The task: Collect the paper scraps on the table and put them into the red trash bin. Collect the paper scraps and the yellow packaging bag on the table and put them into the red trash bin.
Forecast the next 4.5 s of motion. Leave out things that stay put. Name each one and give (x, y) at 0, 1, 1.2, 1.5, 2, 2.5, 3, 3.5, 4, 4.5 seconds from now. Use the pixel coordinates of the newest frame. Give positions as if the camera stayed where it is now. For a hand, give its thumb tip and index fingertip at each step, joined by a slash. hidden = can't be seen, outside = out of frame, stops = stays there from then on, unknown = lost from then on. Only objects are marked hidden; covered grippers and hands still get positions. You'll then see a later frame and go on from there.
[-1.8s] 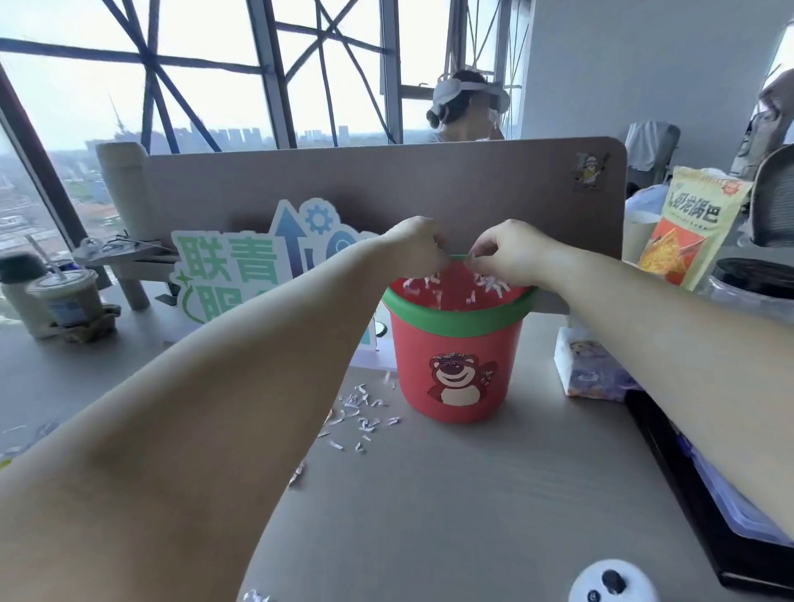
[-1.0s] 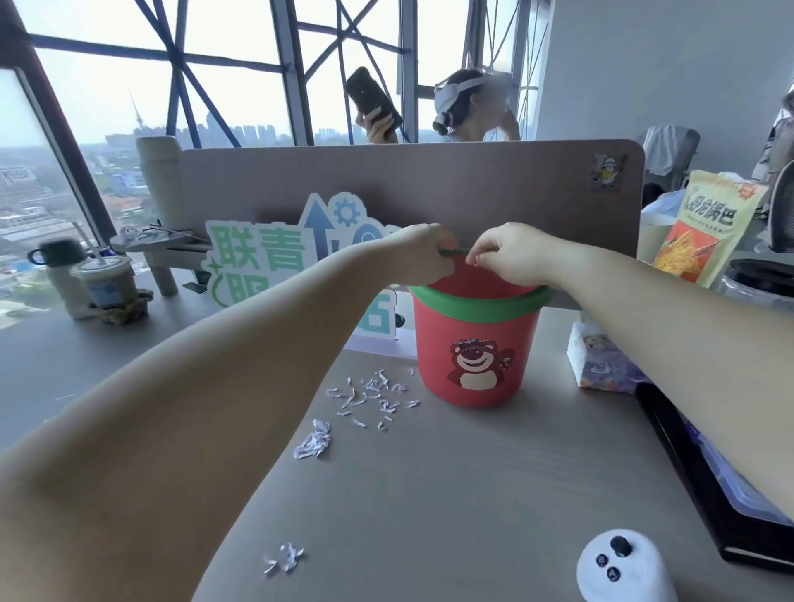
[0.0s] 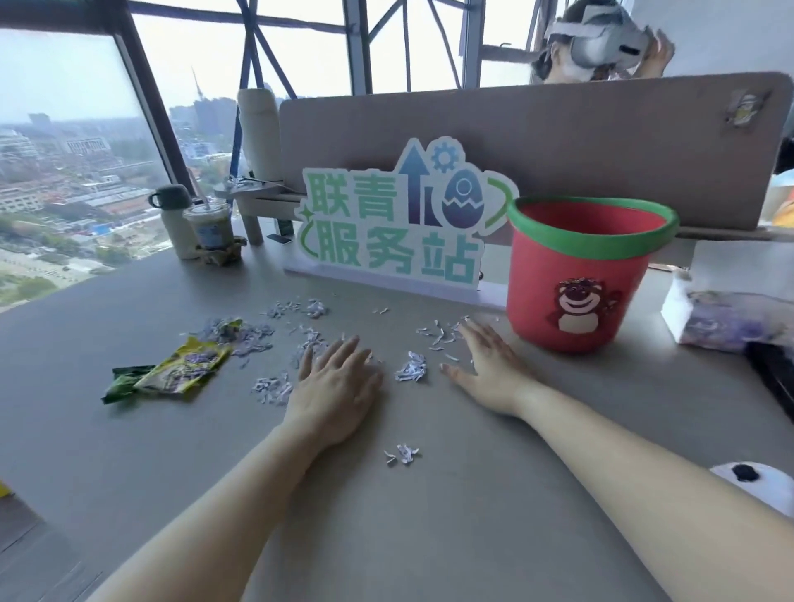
white shredded paper scraps: (413, 366) (408, 368) (406, 371) (342, 369) (304, 370) (286, 371) (296, 364) (297, 368) (303, 363) (311, 361)
yellow packaging bag: (186, 366) (186, 366) (186, 366) (186, 366) (186, 366) (197, 357) (233, 358) (230, 347) (260, 352) (275, 360)
left hand: (381, 368)/(371, 340) (373, 354)/(355, 333) (368, 365)/(363, 345) (334, 375)/(323, 347) (268, 383)/(227, 342) (227, 364)/(178, 339) (255, 374)/(231, 337) (281, 393)/(270, 345) (297, 374)/(290, 354) (293, 370)/(289, 359)
right hand: (442, 364)/(459, 322) (407, 362)/(407, 342) (393, 391)/(400, 349) (389, 481)/(384, 363) (318, 414)/(346, 331) (263, 393)/(297, 321) (269, 391)/(298, 321) (286, 367)/(296, 333) (292, 368)/(301, 345) (302, 366)/(307, 363)

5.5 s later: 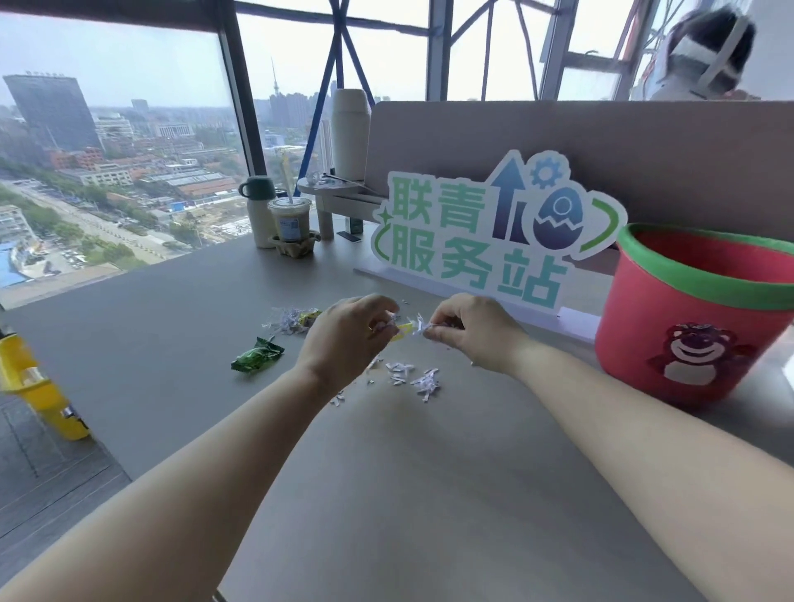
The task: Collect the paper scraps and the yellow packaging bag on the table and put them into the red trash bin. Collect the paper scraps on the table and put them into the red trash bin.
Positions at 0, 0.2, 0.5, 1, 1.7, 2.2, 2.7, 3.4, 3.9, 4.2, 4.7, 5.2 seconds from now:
white shredded paper scraps: (422, 326) (455, 318) (506, 301) (620, 227) (677, 269) (404, 374) (404, 374) (404, 374) (404, 374) (404, 374) (387, 364) (390, 364)
yellow packaging bag: (402, 328) (444, 322) (506, 304) (613, 219) (732, 227) hidden hidden hidden hidden hidden hidden hidden
left hand: (394, 326)/(396, 309) (437, 318)/(438, 307) (501, 296)/(502, 289) (610, 203)/(609, 196) (719, 226)/(721, 220) (717, 252)/(731, 250) (702, 226)/(723, 234) (503, 280)/(507, 259) (413, 415)/(395, 364) (405, 408)/(388, 359) (387, 387)/(365, 346) (382, 352)/(355, 322)
right hand: (424, 329)/(432, 332) (466, 320)/(473, 325) (531, 299)/(543, 306) (650, 213)/(661, 222) (726, 246)/(732, 259) (754, 251)/(738, 255) (739, 241)/(741, 249) (593, 275)/(574, 262) (525, 407)/(558, 366) (466, 402)/(492, 352) (424, 364)/(452, 334) (417, 332)/(438, 312)

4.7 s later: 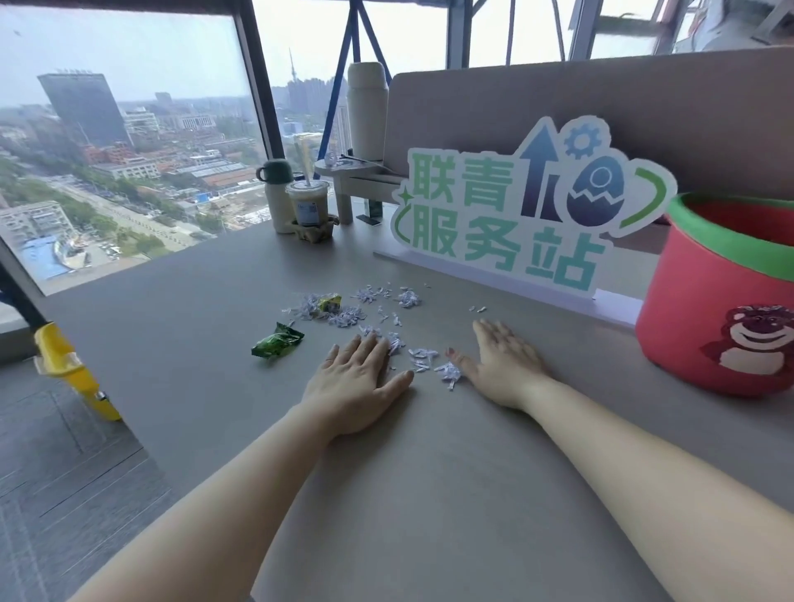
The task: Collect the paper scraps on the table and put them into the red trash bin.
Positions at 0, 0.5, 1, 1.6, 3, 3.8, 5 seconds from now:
white shredded paper scraps: (409, 350) (413, 350) (386, 337) (368, 318) (429, 352) (436, 355) (729, 167)
small yellow wrapper: (329, 304) (329, 304) (336, 300) hidden (402, 342) (420, 338) hidden
left hand: (410, 373)/(387, 331) (405, 337)/(376, 306) (364, 311)/(326, 284) (365, 306)/(351, 286) (422, 355)/(398, 322) (410, 340)/(411, 338) (677, 169)/(656, 178)
right hand: (449, 349)/(478, 318) (441, 316)/(463, 295) (397, 302)/(418, 276) (366, 298)/(357, 289) (425, 368)/(430, 331) (453, 352)/(454, 352) (755, 177)/(767, 189)

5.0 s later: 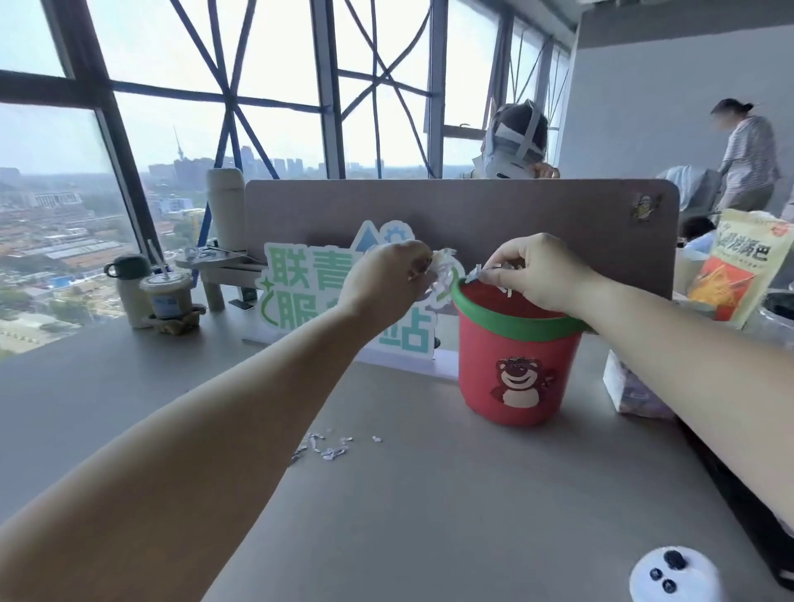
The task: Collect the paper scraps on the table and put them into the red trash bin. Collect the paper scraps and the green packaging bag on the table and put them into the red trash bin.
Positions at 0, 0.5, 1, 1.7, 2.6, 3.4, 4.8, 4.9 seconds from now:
white shredded paper scraps: (457, 268) (517, 289) (426, 354) (274, 460) (258, 459) (275, 449) (286, 449) (286, 447)
green packaging bag: (156, 458) (156, 458) hidden hidden (195, 455) (220, 462) (242, 450) (242, 447)
left hand: (430, 269)/(422, 275) (506, 282)/(503, 274) (502, 286)/(506, 267) (269, 410)/(268, 381) (233, 484)/(191, 429) (236, 470)/(224, 441) (241, 462)/(214, 485) (238, 460)/(215, 483)
right hand: (477, 273)/(485, 280) (526, 290)/(528, 292) (522, 287)/(519, 284) (357, 399)/(356, 386) (260, 466)/(278, 413) (266, 457)/(276, 444) (274, 454)/(278, 452) (278, 452)/(281, 451)

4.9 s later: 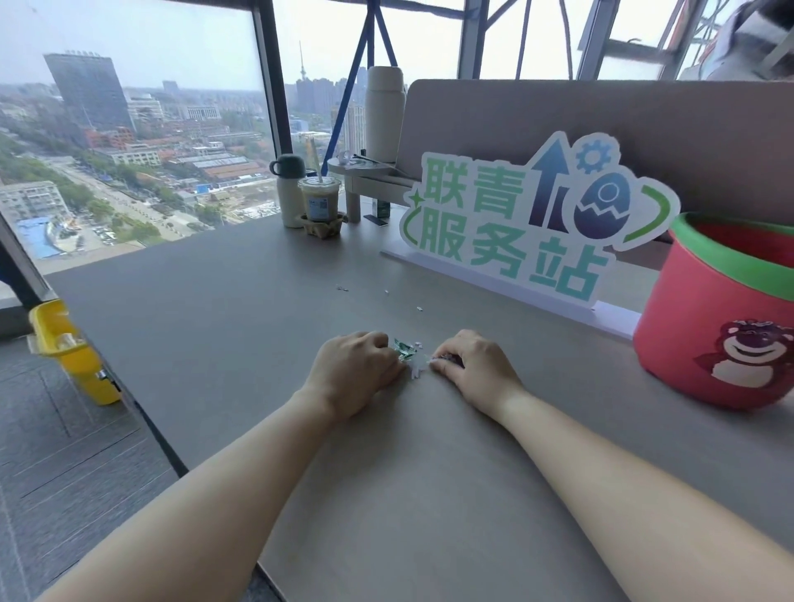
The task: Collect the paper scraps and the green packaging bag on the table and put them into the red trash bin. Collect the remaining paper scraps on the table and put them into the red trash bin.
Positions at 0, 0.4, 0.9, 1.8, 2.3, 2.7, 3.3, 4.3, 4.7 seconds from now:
white shredded paper scraps: (419, 361) (449, 362) (547, 292) (766, 254) (574, 325) (442, 375) stops
green packaging bag: (403, 349) (418, 343) (516, 270) (764, 239) hidden hidden hidden hidden hidden
left hand: (401, 360)/(376, 375) (414, 345)/(398, 355) (516, 273)/(495, 283) (793, 218)/(754, 223) (764, 226)/(758, 214) (719, 207)/(716, 198) (421, 376)/(408, 339) (382, 347)/(377, 319) (355, 302)/(339, 282)
right hand: (433, 362)/(433, 362) (460, 352)/(461, 354) (569, 285)/(569, 289) outside outside (781, 200)/(757, 199) (500, 379)/(496, 353) (432, 343)/(435, 319) (408, 302)/(408, 288)

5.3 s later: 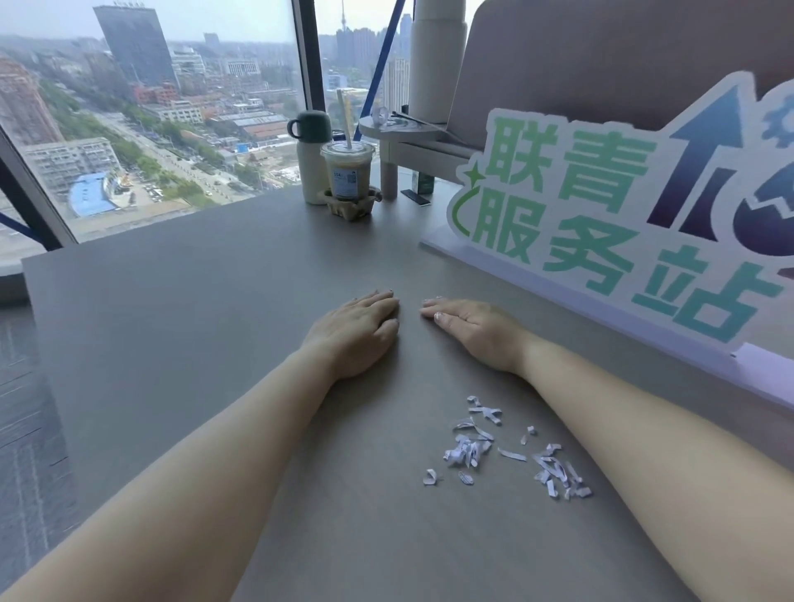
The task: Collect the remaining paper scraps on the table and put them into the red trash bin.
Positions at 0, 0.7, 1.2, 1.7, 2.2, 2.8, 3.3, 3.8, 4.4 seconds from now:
white shredded paper scraps: (496, 453) (487, 449) (509, 462) (503, 460) (504, 457) (500, 463) (507, 446) (663, 368) outside
left hand: (394, 316)/(400, 293) (480, 467)/(490, 413) (491, 528)/(471, 435) (501, 507)/(478, 442) (503, 491)/(493, 456) (506, 487)/(505, 479) (503, 462)/(505, 458) (654, 377)/(650, 369) outside
right hand: (436, 316)/(419, 311) (514, 459)/(477, 434) (566, 521)/(569, 435) (512, 514)/(522, 445) (516, 501)/(517, 447) (516, 491)/(511, 480) (540, 470)/(537, 467) (755, 399)/(743, 400) outside

